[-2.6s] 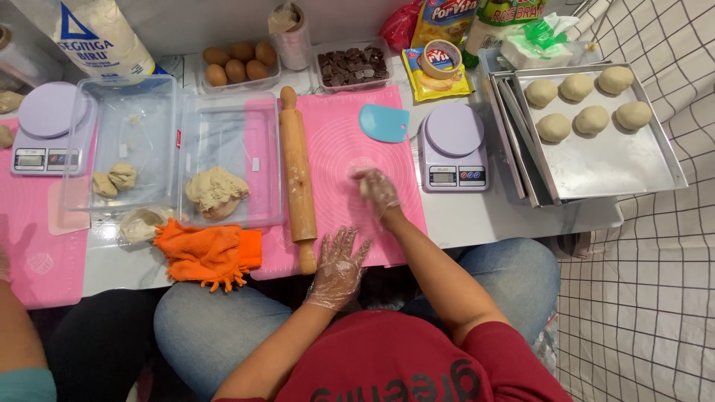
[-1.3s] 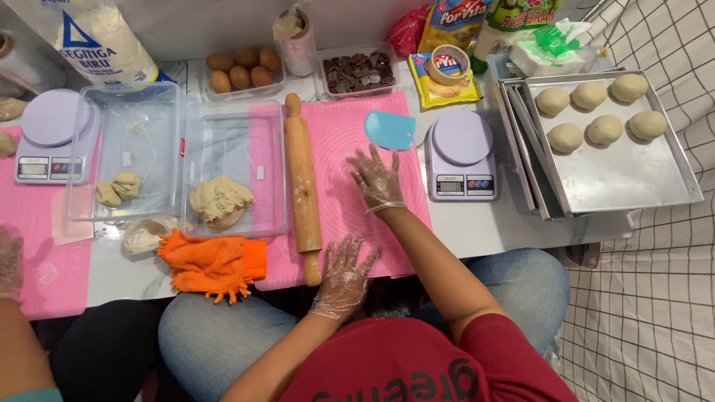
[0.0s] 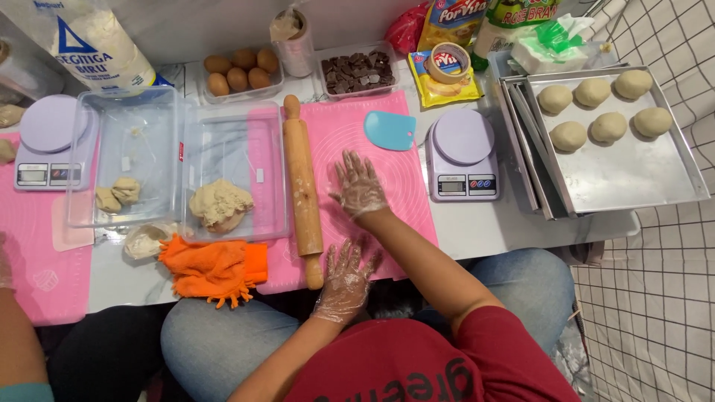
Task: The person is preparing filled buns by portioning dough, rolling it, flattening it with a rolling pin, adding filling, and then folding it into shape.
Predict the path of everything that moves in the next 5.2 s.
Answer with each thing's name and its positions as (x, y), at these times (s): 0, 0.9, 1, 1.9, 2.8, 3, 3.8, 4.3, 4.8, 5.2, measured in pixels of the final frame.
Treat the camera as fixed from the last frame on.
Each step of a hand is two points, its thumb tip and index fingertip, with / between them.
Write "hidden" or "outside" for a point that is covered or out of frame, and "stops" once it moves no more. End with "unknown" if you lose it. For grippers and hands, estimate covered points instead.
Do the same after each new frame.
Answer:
right hand: (330, 194)/(338, 163) (337, 183)/(343, 156) (333, 204)/(338, 172) (367, 149)/(390, 108) (344, 224)/(344, 191) (340, 204)/(336, 179) (344, 211)/(341, 186) (344, 208)/(341, 183) (345, 208)/(347, 179) (358, 188)/(360, 162)

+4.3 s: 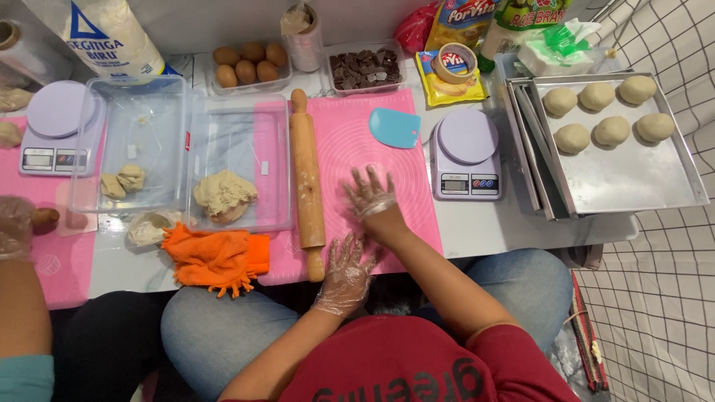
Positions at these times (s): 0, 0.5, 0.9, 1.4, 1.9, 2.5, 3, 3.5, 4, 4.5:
right hand: (346, 202)/(344, 177) (348, 201)/(351, 173) (361, 182)/(364, 157) (364, 177)/(365, 149) (356, 168)/(355, 149) (359, 171)/(360, 148) (347, 170)/(349, 148) (338, 200)/(332, 179) (359, 209)/(361, 183) (357, 203)/(360, 174)

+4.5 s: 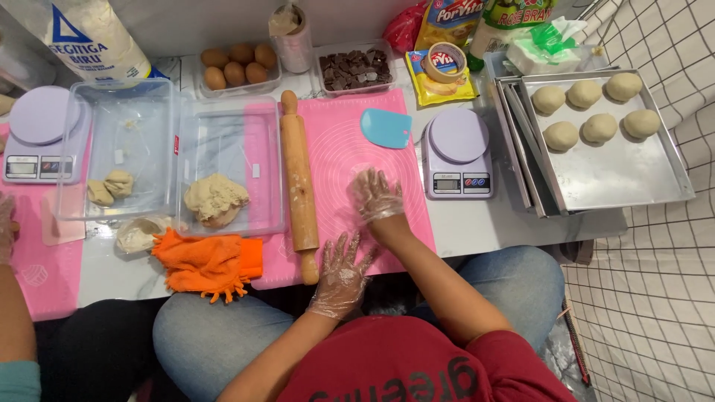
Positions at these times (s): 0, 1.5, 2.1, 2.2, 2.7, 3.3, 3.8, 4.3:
right hand: (349, 204)/(351, 174) (351, 181)/(352, 155) (337, 169)/(334, 151) (337, 187)/(329, 171) (328, 198)/(333, 170) (334, 212)/(348, 174) (337, 219)/(346, 180) (340, 210)/(350, 173)

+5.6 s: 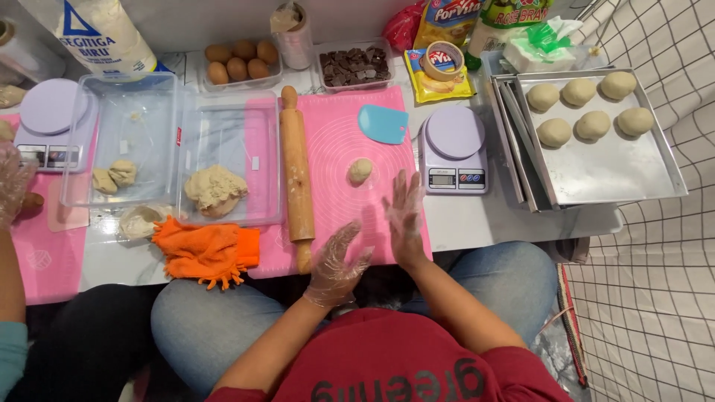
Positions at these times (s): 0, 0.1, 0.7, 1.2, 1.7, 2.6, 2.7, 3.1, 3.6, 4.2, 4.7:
blue plastic dough scraper: (383, 124) (383, 124) (383, 124) (383, 124) (383, 124) (376, 123) (374, 122) (431, 117) (455, 132) stops
wooden rolling pin: (296, 176) (296, 176) (296, 176) (296, 176) (296, 176) (294, 176) (292, 176) (293, 176) (297, 170) (346, 175) (341, 176)
left hand: (368, 251)/(357, 222) (377, 251)/(379, 236) (389, 253)/(382, 243) (398, 272)/(397, 266) (395, 254)/(389, 234) (323, 253)/(298, 229) (320, 250)/(295, 226) (319, 235)/(290, 210) (322, 245)/(285, 203) (332, 234)/(330, 192) (331, 224)/(318, 198)
right hand: (419, 213)/(415, 170) (411, 226)/(405, 185) (398, 237)/(411, 193) (427, 215)/(458, 194) (373, 207)/(366, 181) (380, 148)/(372, 101) (375, 149)/(370, 100) (413, 141)/(439, 106) (407, 134)/(412, 113) (348, 131)/(346, 123) (338, 139)/(342, 141)

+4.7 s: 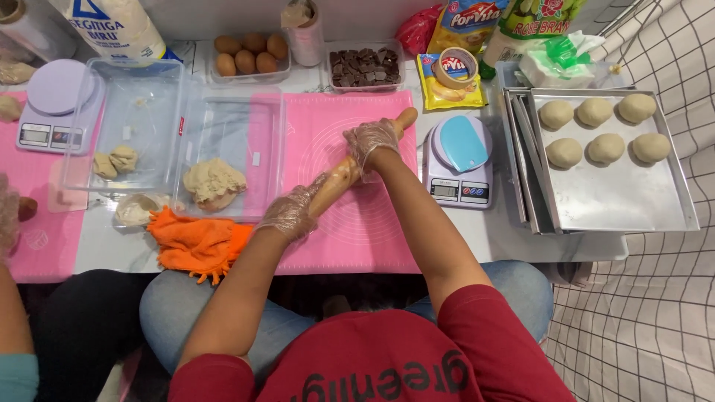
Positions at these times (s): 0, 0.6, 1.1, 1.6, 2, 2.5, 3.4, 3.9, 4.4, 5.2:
wooden rolling pin: (343, 175) (354, 182) (363, 191) (357, 186) (342, 170) (341, 171) (371, 194) (348, 179) (334, 167) (363, 186)
left hand: (327, 225)/(316, 197) (344, 230)/(321, 205) (350, 239)/(343, 209) (346, 235)/(342, 207) (324, 210)/(314, 187) (316, 209)/(307, 186) (364, 249)/(355, 216) (339, 219)/(334, 188) (323, 185)/(317, 178) (357, 237)/(356, 208)
right hand: (343, 138)/(347, 140) (357, 155)/(350, 147) (373, 170)/(362, 151) (360, 161)/(353, 141) (328, 141)/(322, 119) (326, 140)/(324, 123) (373, 172)/(368, 147) (329, 151)/(326, 126) (317, 139)/(302, 121) (363, 163)/(356, 144)

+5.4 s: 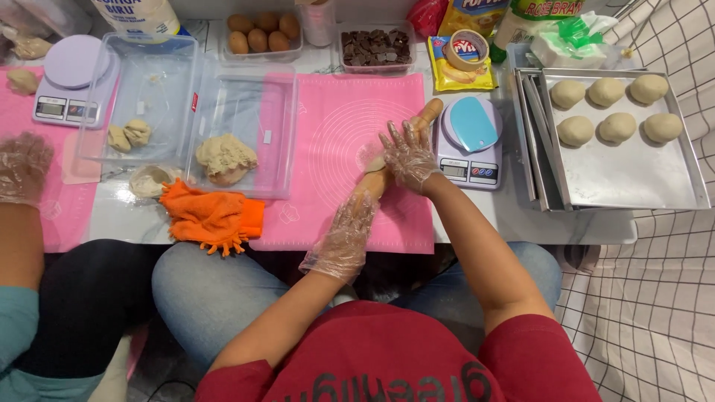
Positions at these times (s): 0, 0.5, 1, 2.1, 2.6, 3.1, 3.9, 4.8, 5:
wooden rolling pin: (378, 176) (368, 167) (348, 151) (351, 153) (350, 153) (350, 152) (347, 150) (353, 160) (358, 162)
left hand: (370, 232)/(373, 208) (361, 218)/(358, 189) (332, 189)/(320, 169) (338, 198)/(333, 173) (336, 199)/(332, 173) (336, 199)/(331, 175) (336, 193)/(320, 166) (319, 220)/(338, 186) (321, 228)/(340, 190)
right hand: (383, 159)/(377, 134) (363, 143)/(357, 128) (333, 135)/(320, 120) (375, 165)/(374, 160) (374, 164)/(371, 157) (365, 182)/(363, 164) (368, 198)/(364, 167) (348, 157)/(346, 143) (363, 161)/(355, 145)

